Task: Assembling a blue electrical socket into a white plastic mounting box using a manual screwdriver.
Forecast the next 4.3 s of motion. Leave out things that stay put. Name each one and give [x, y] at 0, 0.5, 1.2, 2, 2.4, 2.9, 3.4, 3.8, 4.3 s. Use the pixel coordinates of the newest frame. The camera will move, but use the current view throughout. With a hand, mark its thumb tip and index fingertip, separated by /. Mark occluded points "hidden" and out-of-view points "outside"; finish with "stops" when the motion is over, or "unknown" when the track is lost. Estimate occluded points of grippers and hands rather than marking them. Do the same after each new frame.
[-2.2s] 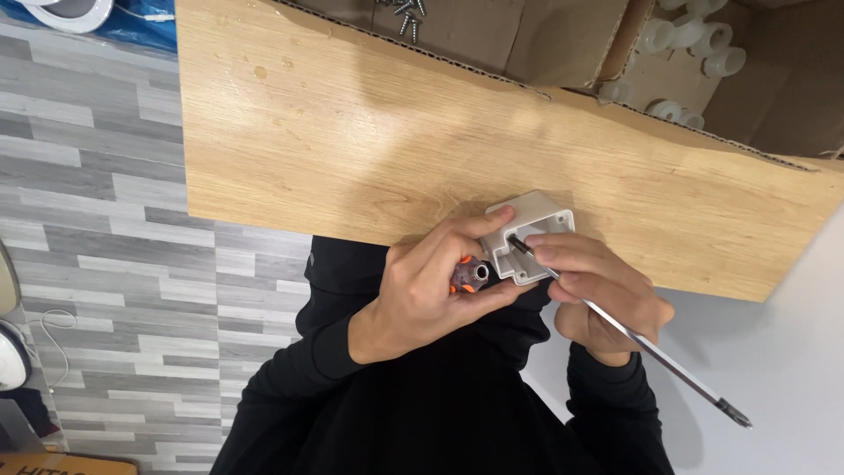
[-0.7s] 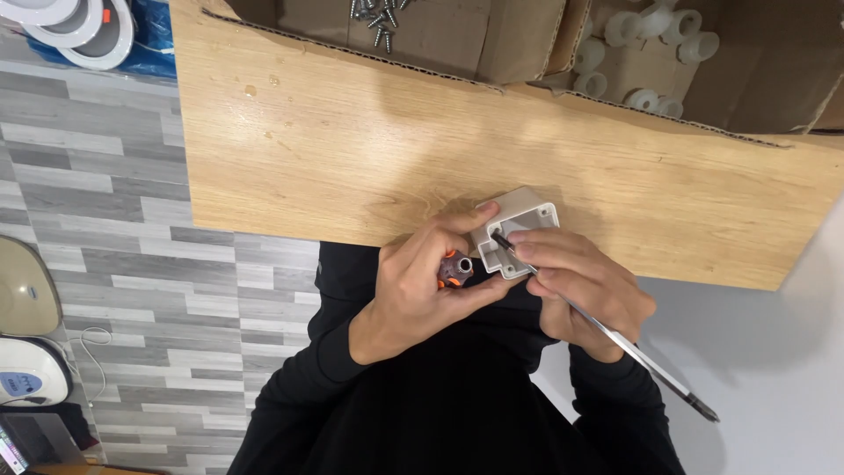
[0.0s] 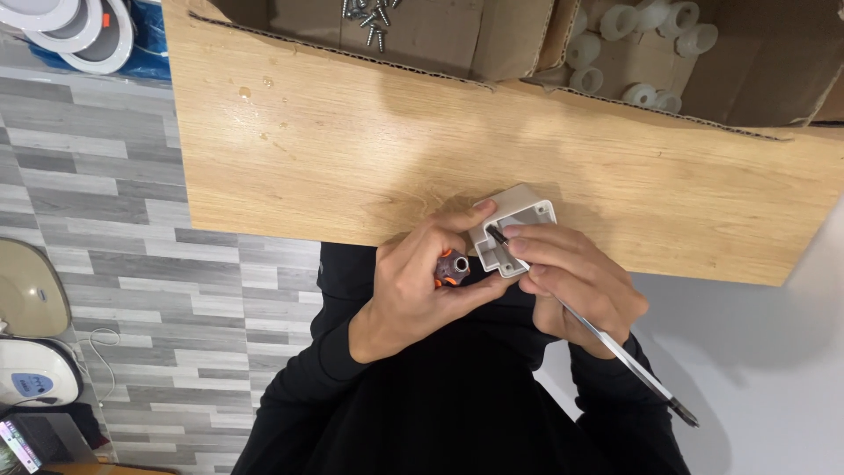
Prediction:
white plastic mounting box: [514, 231] [515, 231] [516, 231] [514, 231] [516, 231] [517, 232] [521, 232] [518, 242] [526, 245]
metal screwdriver shaft: [591, 326] [591, 331] [607, 335] [605, 334] [605, 332] [640, 338] [639, 329] [631, 330] [647, 314]
left hand: [516, 270]/[464, 254] [517, 274]/[465, 256] [518, 271]/[468, 252] [516, 271]/[462, 257] [518, 270]/[463, 256] [519, 271]/[466, 254] [520, 272]/[465, 254] [544, 331]/[467, 251] [525, 296]/[479, 255]
right hand: [531, 265]/[531, 275] [526, 265]/[531, 276] [547, 284]/[553, 276] [545, 274]/[547, 277] [544, 270]/[546, 273] [571, 287]/[577, 285] [589, 275]/[601, 275] [574, 287]/[587, 275] [594, 287]/[594, 274]

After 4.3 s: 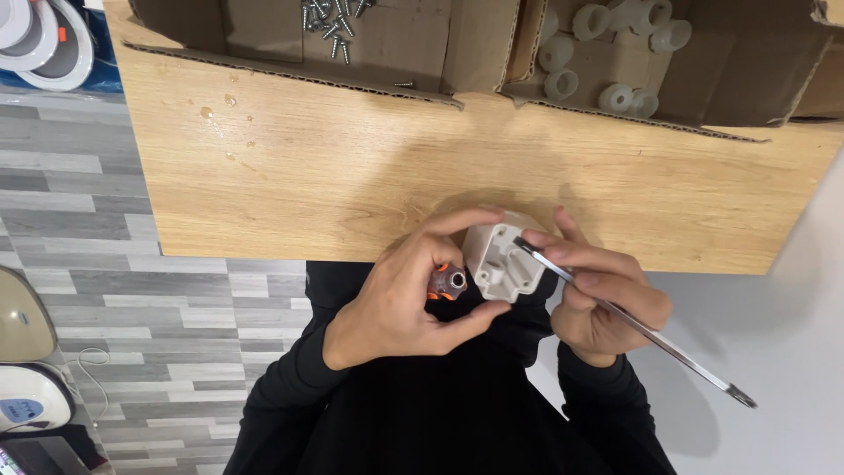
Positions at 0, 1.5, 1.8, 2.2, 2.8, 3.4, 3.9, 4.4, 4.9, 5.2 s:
metal screwdriver shaft: [632, 321] [571, 362] [569, 365] [574, 366] [579, 359] [582, 360] [587, 364] [591, 364] [586, 357] [585, 360]
orange and dark screwdriver handle: [447, 281] [460, 274] stops
left hand: [508, 308]/[458, 270] [532, 292]/[469, 269] [535, 294]/[472, 271] [534, 289]/[471, 272] stops
right hand: [578, 294]/[577, 281] [509, 310]/[519, 306] [507, 308]/[520, 306] [511, 312]/[522, 308] [513, 307]/[524, 303] stops

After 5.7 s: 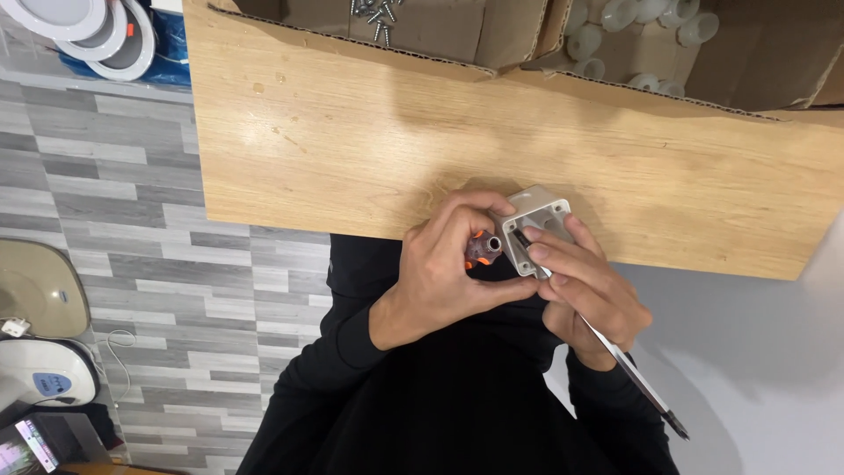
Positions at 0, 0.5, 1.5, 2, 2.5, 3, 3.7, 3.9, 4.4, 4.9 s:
metal screwdriver shaft: [600, 335] [590, 334] [582, 331] [643, 315] [645, 316] [647, 316] [644, 317] [646, 316] [719, 331] [672, 347]
left hand: [545, 258]/[490, 242] [545, 259]/[487, 245] [547, 264]/[489, 244] [552, 261]/[492, 242] [549, 261]/[489, 243] [549, 262]/[490, 244] [554, 263]/[493, 247] [555, 262]/[495, 246] [560, 256]/[497, 246] [563, 290]/[487, 246]
right hand: [530, 282]/[539, 279] [529, 283]/[533, 278] [520, 282]/[531, 277] [585, 267]/[591, 258] [579, 265]/[586, 256] [579, 262]/[588, 255] [574, 258]/[585, 255] [574, 253]/[586, 254] [640, 286]/[639, 275] [607, 302]/[615, 291]

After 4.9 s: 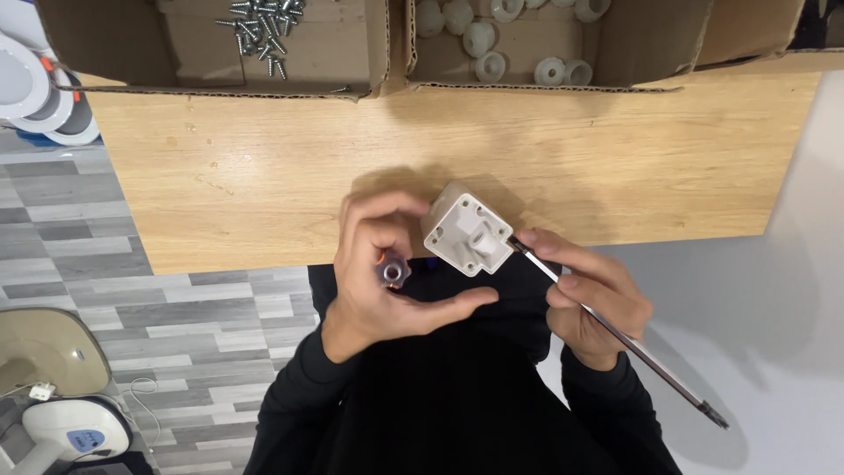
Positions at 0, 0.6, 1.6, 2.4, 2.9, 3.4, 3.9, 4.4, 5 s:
metal screwdriver shaft: [616, 332] [599, 328] [593, 334] hidden hidden [685, 378] [614, 334] [608, 337] [597, 335]
orange and dark screwdriver handle: [392, 270] [404, 250] [406, 247] [405, 246] stops
left hand: [495, 292]/[408, 261] [490, 279]/[420, 246] [491, 277]/[423, 243] [492, 274]/[424, 239] [497, 281]/[427, 238] [491, 288]/[419, 239] [482, 277]/[412, 238] [478, 276]/[411, 239] [475, 274]/[410, 239]
right hand: [548, 295]/[555, 283] [541, 293]/[546, 276] [536, 276]/[539, 270] [622, 455]/[627, 438] unknown

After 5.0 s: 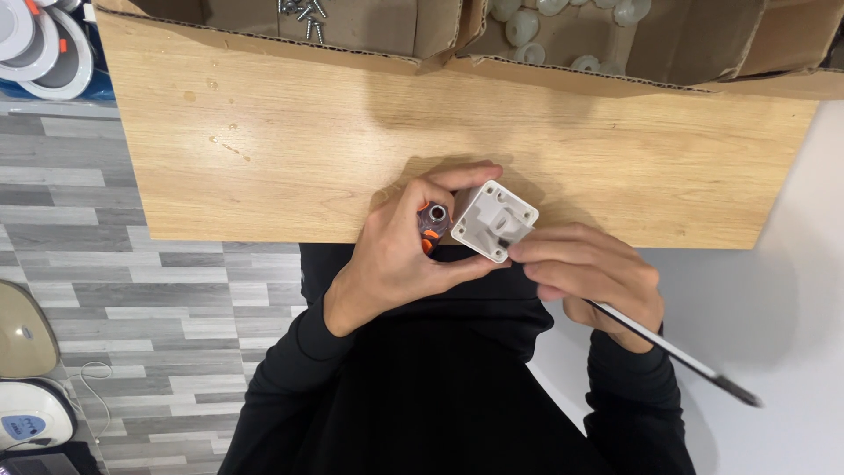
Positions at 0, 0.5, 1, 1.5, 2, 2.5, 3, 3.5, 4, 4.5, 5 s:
metal screwdriver shaft: [629, 323] [640, 321] [647, 321] [642, 324] [640, 325] [637, 326] [633, 326] [631, 326] [638, 330] [629, 324] [732, 287]
left hand: [505, 259]/[447, 217] [504, 256]/[448, 219] [505, 257]/[449, 217] [505, 256]/[450, 216] [504, 255]/[449, 217] [504, 255]/[450, 218] [504, 255]/[451, 218] [503, 256]/[450, 218] [502, 257]/[451, 217] [503, 258]/[456, 215] [521, 266]/[457, 227]
right hand: [541, 288]/[530, 279] [548, 289]/[538, 280] [550, 295]/[537, 282] [547, 287]/[534, 283] [550, 284]/[538, 283] [548, 290]/[534, 285] [543, 284]/[533, 286] [543, 289]/[530, 286] [536, 286]/[531, 291] [533, 286]/[524, 287] [679, 284]/[646, 257]

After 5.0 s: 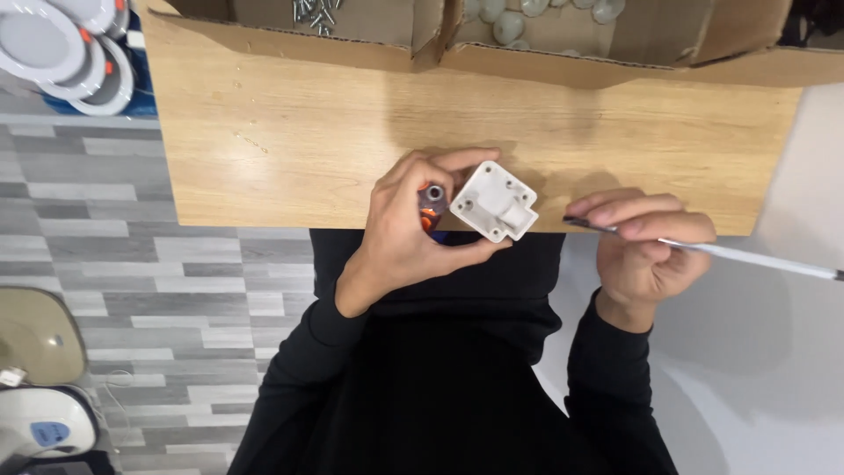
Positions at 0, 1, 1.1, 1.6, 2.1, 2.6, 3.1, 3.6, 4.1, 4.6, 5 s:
white plastic mounting box: [493, 202] [509, 207] stops
metal screwdriver shaft: [707, 248] [648, 246] [653, 250] [631, 259] [621, 266] stops
orange and dark screwdriver handle: [431, 202] [451, 201] [450, 197] [464, 200] stops
left hand: [511, 239]/[449, 199] [518, 232]/[469, 197] [518, 232]/[472, 194] stops
right hand: [657, 248]/[628, 228] [610, 234]/[594, 216] [608, 236]/[599, 217] [552, 235]/[550, 227] [540, 240]/[541, 233] [533, 240]/[534, 230] stops

